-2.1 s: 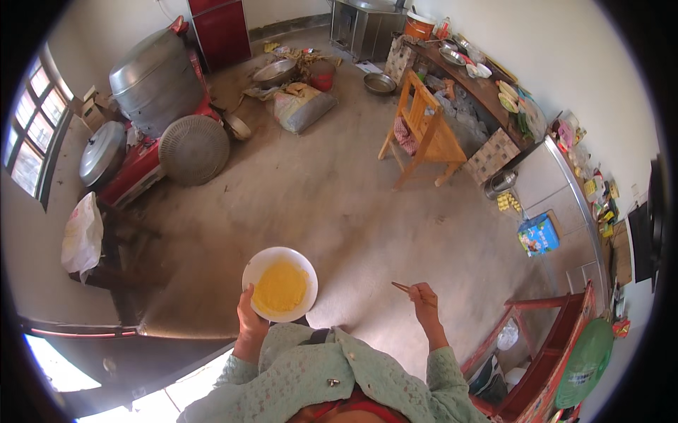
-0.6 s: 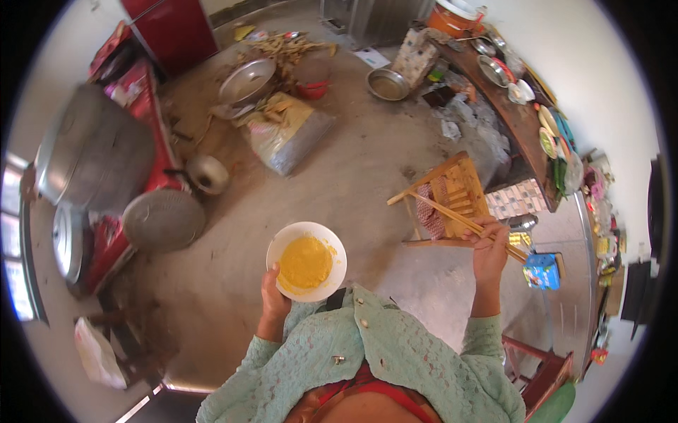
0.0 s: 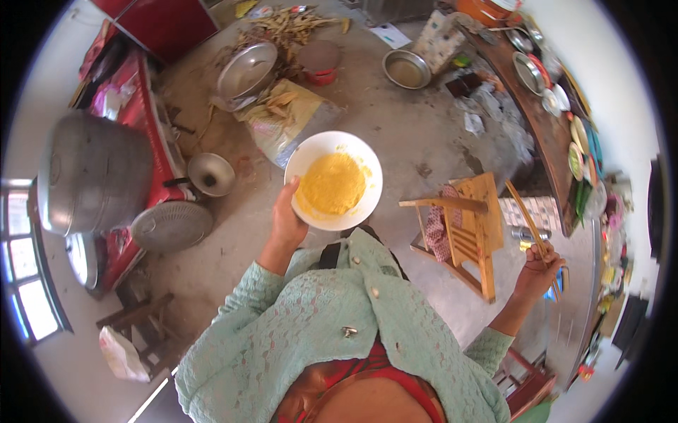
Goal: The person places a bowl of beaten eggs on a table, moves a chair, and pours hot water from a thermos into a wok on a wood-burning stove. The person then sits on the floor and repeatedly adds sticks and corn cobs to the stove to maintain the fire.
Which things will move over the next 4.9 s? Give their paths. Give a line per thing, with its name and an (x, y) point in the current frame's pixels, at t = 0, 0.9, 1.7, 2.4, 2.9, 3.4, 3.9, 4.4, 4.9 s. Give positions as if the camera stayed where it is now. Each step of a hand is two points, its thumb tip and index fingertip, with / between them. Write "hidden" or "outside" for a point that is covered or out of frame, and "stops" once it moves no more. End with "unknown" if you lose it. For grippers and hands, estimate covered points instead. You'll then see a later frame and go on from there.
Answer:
white bowl of beaten eggs: (333, 181) (367, 53) (441, 32) (470, 29) (492, 37) (496, 41) (497, 43) (499, 41) (502, 40)
pair of wooden chopsticks: (529, 224) (489, 75) (516, 41) (495, 54) (508, 65) (527, 84) (510, 68) (495, 62) (492, 53)
left hand: (291, 183)/(306, 174) (339, 52)/(353, 58) (420, 25)/(427, 33) (456, 21)/(456, 29) (480, 28)/(480, 35) (486, 31)/(485, 38) (488, 36)/(485, 40) (492, 39)/(491, 42) (495, 42)/(493, 42)
right hand: (563, 260)/(547, 259) (533, 98)/(521, 106) (510, 62)/(511, 60) (484, 68)/(487, 66) (499, 73)/(499, 78) (533, 105)/(523, 101) (500, 74)/(499, 77) (483, 73)/(484, 71) (492, 69)/(494, 62)

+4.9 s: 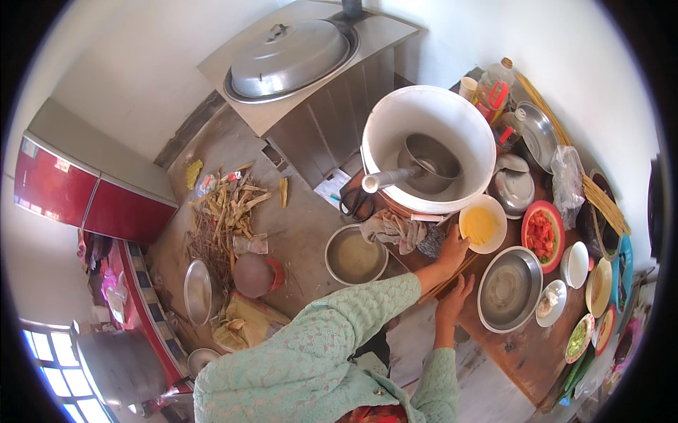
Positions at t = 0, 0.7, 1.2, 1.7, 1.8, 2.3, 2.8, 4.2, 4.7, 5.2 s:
yellow wooden chair: (425, 422) (425, 422) (425, 422) (425, 422) (425, 422) (425, 422) outside outside outside outside
left hand: (467, 236)/(465, 228) (331, 298)/(332, 297) (301, 323)/(301, 317) (300, 315)/(299, 308) (312, 315)/(314, 309) (328, 296)/(332, 291) (332, 306)/(336, 301) (311, 348)/(305, 342) (387, 422)/(393, 415) outside
right hand: (454, 291)/(462, 275) (407, 342)/(407, 341) (376, 385)/(377, 389) (347, 387)/(350, 392) (346, 394)/(349, 396) outside outside outside outside outside

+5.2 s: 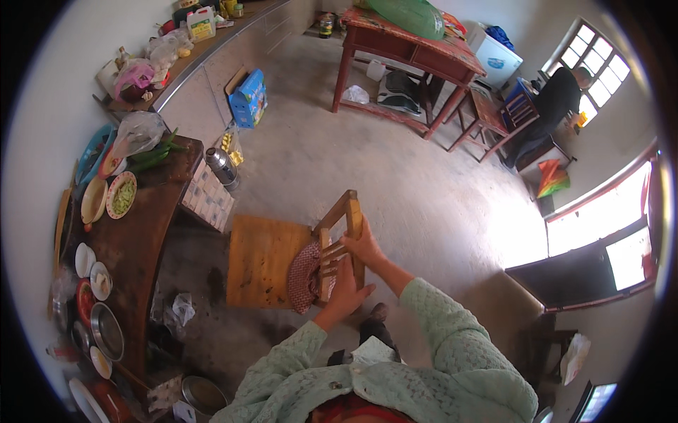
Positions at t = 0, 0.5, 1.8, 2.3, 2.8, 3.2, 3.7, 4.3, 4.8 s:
yellow wooden chair: (297, 259) (290, 259) (287, 268) (299, 273) (293, 279) stops
stainless steel thermos: (222, 167) (222, 167) (222, 167) (222, 167) (222, 167) (222, 167) (222, 167) (222, 167) (255, 154)
brown cork thermos stopper: (211, 152) (211, 152) (211, 152) (211, 152) (211, 152) (211, 152) (211, 152) (211, 152) (233, 141)
left hand: (370, 285)/(349, 254) (347, 293)/(325, 270) (353, 273)/(338, 278) (377, 252)/(344, 263) (220, 164)/(209, 167) (191, 173)/(179, 173) (190, 161)/(178, 166) stops
right hand: (342, 238)/(357, 212) (348, 260)/(338, 244) (408, 171)/(404, 171) (329, 138)/(324, 141) (330, 127)/(331, 131) (290, 127)/(292, 133) (236, 169)/(239, 172) (232, 179)/(235, 179) (273, 150)/(278, 149)

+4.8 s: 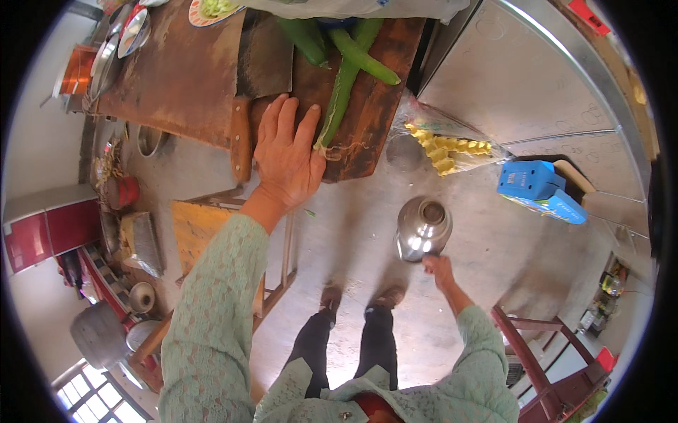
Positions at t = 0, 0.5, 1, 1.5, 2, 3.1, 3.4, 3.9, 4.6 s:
stainless steel thermos: (423, 228) (436, 362) (418, 412) (385, 420) outside (151, 368) (121, 342) (96, 290) (71, 219)
brown cork thermos stopper: (432, 213) (445, 370) outside outside outside (122, 377) (97, 353) (72, 296) (45, 218)
left hand: (324, 143)/(315, 108) (324, 165)/(304, 131) (340, 346)/(340, 337) (286, 375)/(285, 366) (268, 406)/(267, 402) (159, 348)/(172, 341) (134, 329)/(142, 321) (113, 282)/(119, 276) (89, 219)/(94, 213)
right hand: (426, 258)/(426, 267) (435, 385)/(435, 387) outside outside outside (141, 393)/(146, 392) (110, 358)/(114, 353) (81, 311)/(82, 307) (54, 230)/(54, 227)

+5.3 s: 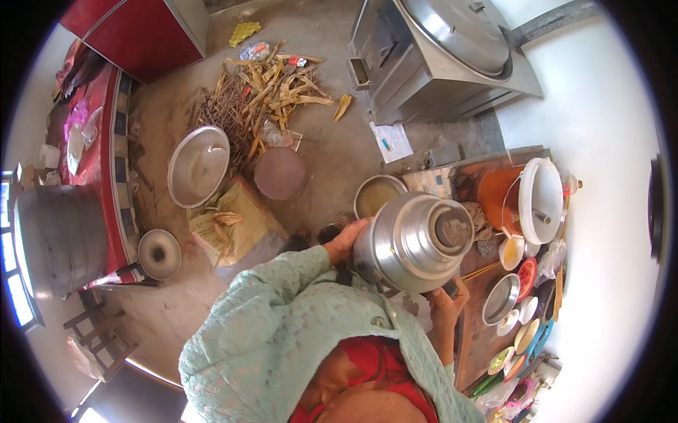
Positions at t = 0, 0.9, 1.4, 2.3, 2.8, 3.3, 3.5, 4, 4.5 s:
stainless steel thermos: (411, 242) (435, 135) (463, 106) (457, 121) (466, 125) (470, 123) (473, 119) (474, 105) (484, 105)
brown cork thermos stopper: (452, 229) (455, 115) (474, 90) (480, 49) (438, 69) (438, 71) (443, 67) stops
large domed metal wok lid: (458, 30) (458, 30) (458, 30) (458, 30) (458, 30) (458, 30) (458, 30) (455, 24) (455, 2)
left hand: (371, 221)/(381, 227) (400, 136)/(410, 143) (421, 91)/(420, 90) (474, 50)/(481, 48) (436, 75)/(441, 65) (433, 79)/(441, 62) (451, 43)/(457, 33) (478, 20)/(471, 18) outside
right hand: (432, 289)/(435, 287) (469, 154)/(472, 158) (481, 130)/(484, 137) (471, 144)/(472, 154) (476, 149)/(480, 160) (480, 144)/(481, 153) (482, 137)/(482, 147) (488, 114)/(489, 125) (496, 113)/(499, 124)

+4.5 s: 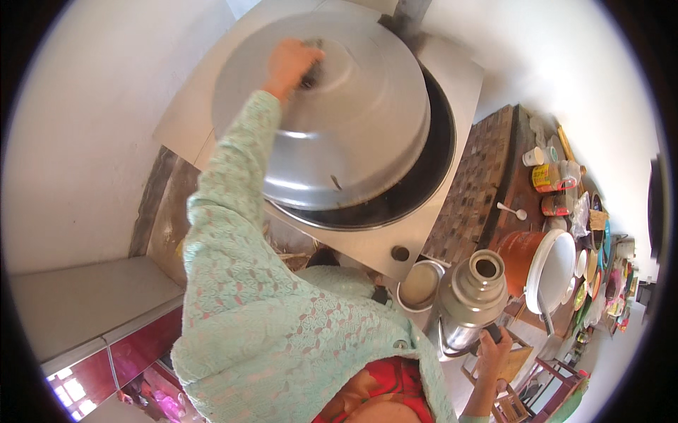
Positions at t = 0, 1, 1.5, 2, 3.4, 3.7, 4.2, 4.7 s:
stainless steel thermos: (468, 301) (472, 273) (491, 245) (495, 229) (499, 224) (504, 218) (496, 209) (491, 209)
large domed metal wok lid: (321, 108) (240, 112) (247, 115) (242, 119) stops
left hand: (321, 55)/(306, 57) (214, 77)/(213, 76) (221, 74)/(220, 73) (201, 100)/(184, 94) (217, 196)/(206, 186) (213, 203)/(203, 194) (207, 213)/(199, 204) (208, 215)/(200, 206)
right hand: (483, 329)/(488, 338) (491, 282)/(500, 286) (499, 225)/(515, 233) (504, 202)/(522, 211) (499, 196)/(525, 198) (502, 189)/(526, 190) (500, 178)/(520, 180) (492, 178)/(513, 179)

